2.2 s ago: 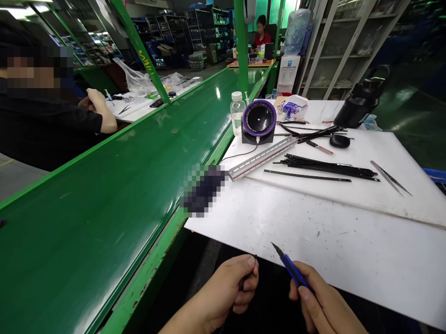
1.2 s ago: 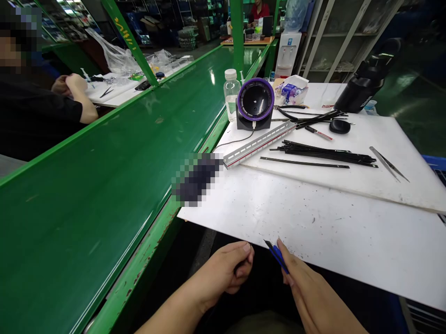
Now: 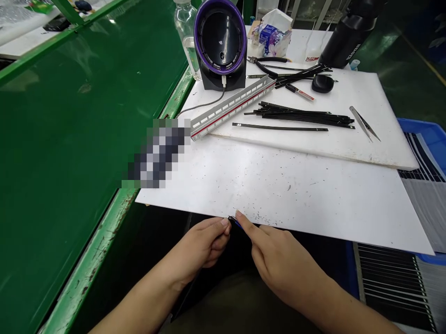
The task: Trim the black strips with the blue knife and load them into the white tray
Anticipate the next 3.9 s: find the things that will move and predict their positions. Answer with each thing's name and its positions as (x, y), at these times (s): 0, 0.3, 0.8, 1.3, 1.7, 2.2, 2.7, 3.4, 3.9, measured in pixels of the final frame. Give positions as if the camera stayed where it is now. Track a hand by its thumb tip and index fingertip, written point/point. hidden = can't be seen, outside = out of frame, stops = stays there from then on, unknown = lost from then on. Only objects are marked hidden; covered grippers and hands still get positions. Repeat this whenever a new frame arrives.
blue utility knife: (238, 225) (237, 223) (236, 223) (253, 234) (243, 222) (239, 225) (255, 235) (238, 225) (260, 239)
thin black strip: (194, 278) (196, 276) (197, 277) (197, 275) (198, 273) (199, 270) (199, 271) (199, 271) (198, 277)
right hand: (255, 243)/(236, 213) (257, 245)/(236, 214) (257, 248)/(236, 217) (257, 249)/(235, 217) (268, 258)/(245, 216) (263, 255)/(240, 218) (264, 259)/(240, 219) (262, 256)/(240, 218) (270, 259)/(243, 222)

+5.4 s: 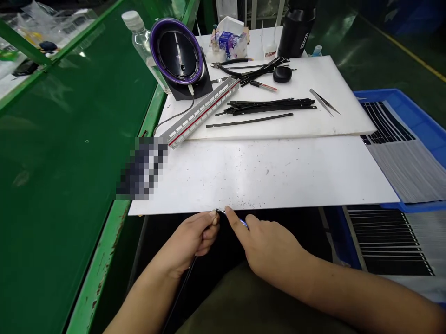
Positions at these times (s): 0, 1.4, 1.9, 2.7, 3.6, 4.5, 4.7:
blue utility knife: (242, 224) (242, 225) (241, 226) (242, 223) (227, 215) (226, 214) (246, 223)

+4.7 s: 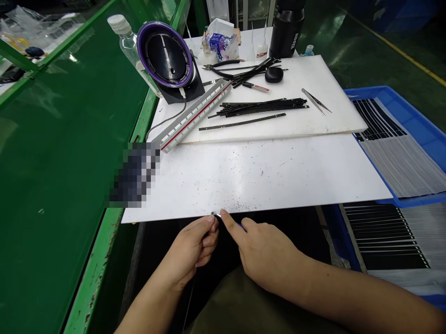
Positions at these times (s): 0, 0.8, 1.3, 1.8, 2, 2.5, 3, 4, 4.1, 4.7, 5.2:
blue utility knife: (241, 226) (220, 217) (240, 225) (219, 216) (219, 217) (220, 216) (223, 217) (239, 228) (239, 228) (222, 217) (241, 221)
thin black strip: (195, 272) (189, 263) (190, 262) (189, 264) (189, 264) (194, 267) (192, 267) (196, 271) (196, 271) (188, 269) (189, 268)
right hand: (246, 242)/(222, 213) (245, 239)/(222, 212) (247, 238)/(222, 212) (244, 235)/(222, 210) (245, 233)/(223, 210) (244, 237)/(222, 211) (243, 236)/(225, 210) (243, 241)/(222, 212) (246, 243)/(222, 213) (241, 231)/(222, 208) (244, 233)/(222, 210)

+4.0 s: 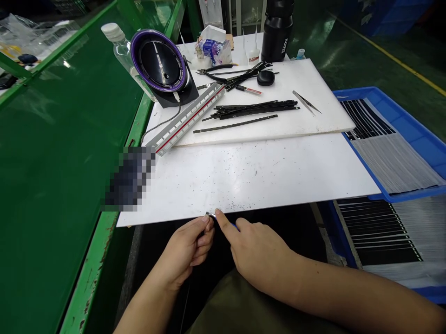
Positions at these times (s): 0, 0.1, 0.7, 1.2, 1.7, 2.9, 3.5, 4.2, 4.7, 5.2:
blue utility knife: (235, 227) (235, 227) (218, 217) (236, 220) (226, 217) (212, 219) stops
right hand: (238, 240)/(218, 212) (241, 242)/(218, 213) (237, 230)/(217, 208) (240, 232)/(217, 210) (248, 236)/(225, 209) (232, 239)/(213, 214) stops

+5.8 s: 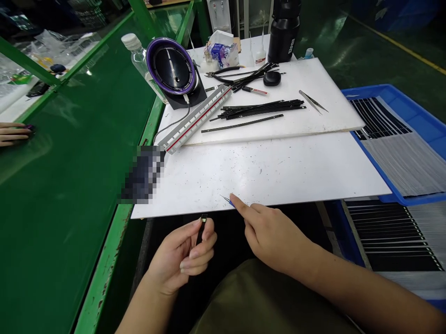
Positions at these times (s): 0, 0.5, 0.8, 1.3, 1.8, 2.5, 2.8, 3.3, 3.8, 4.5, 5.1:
blue utility knife: (232, 203) (237, 213) (245, 226) (246, 230) (213, 222) (204, 222) (203, 220) (209, 216) (211, 215) (228, 220) (225, 213)
thin black strip: (195, 250) (173, 291) (186, 275) (183, 271) (182, 269) (185, 266) (184, 266) (180, 259) (175, 261) (177, 255) (180, 272)
left hand: (202, 222)/(202, 239) (205, 216)/(204, 233) (201, 217)/(206, 230) (195, 222)/(199, 232) (193, 218)/(196, 230) (195, 216)/(199, 231) (194, 216)/(198, 232) (194, 217)/(201, 231) (200, 214)/(198, 229) (200, 215)/(196, 231) (196, 220)/(192, 243)
right hand: (250, 222)/(231, 197) (256, 232)/(235, 206) (257, 244)/(238, 220) (246, 241)/(231, 214) (222, 237)/(209, 210) (220, 243)/(204, 217) (226, 244)/(205, 217) (228, 231)/(210, 207) (230, 226)/(210, 207) (234, 231)/(210, 211) (227, 227)/(213, 209)

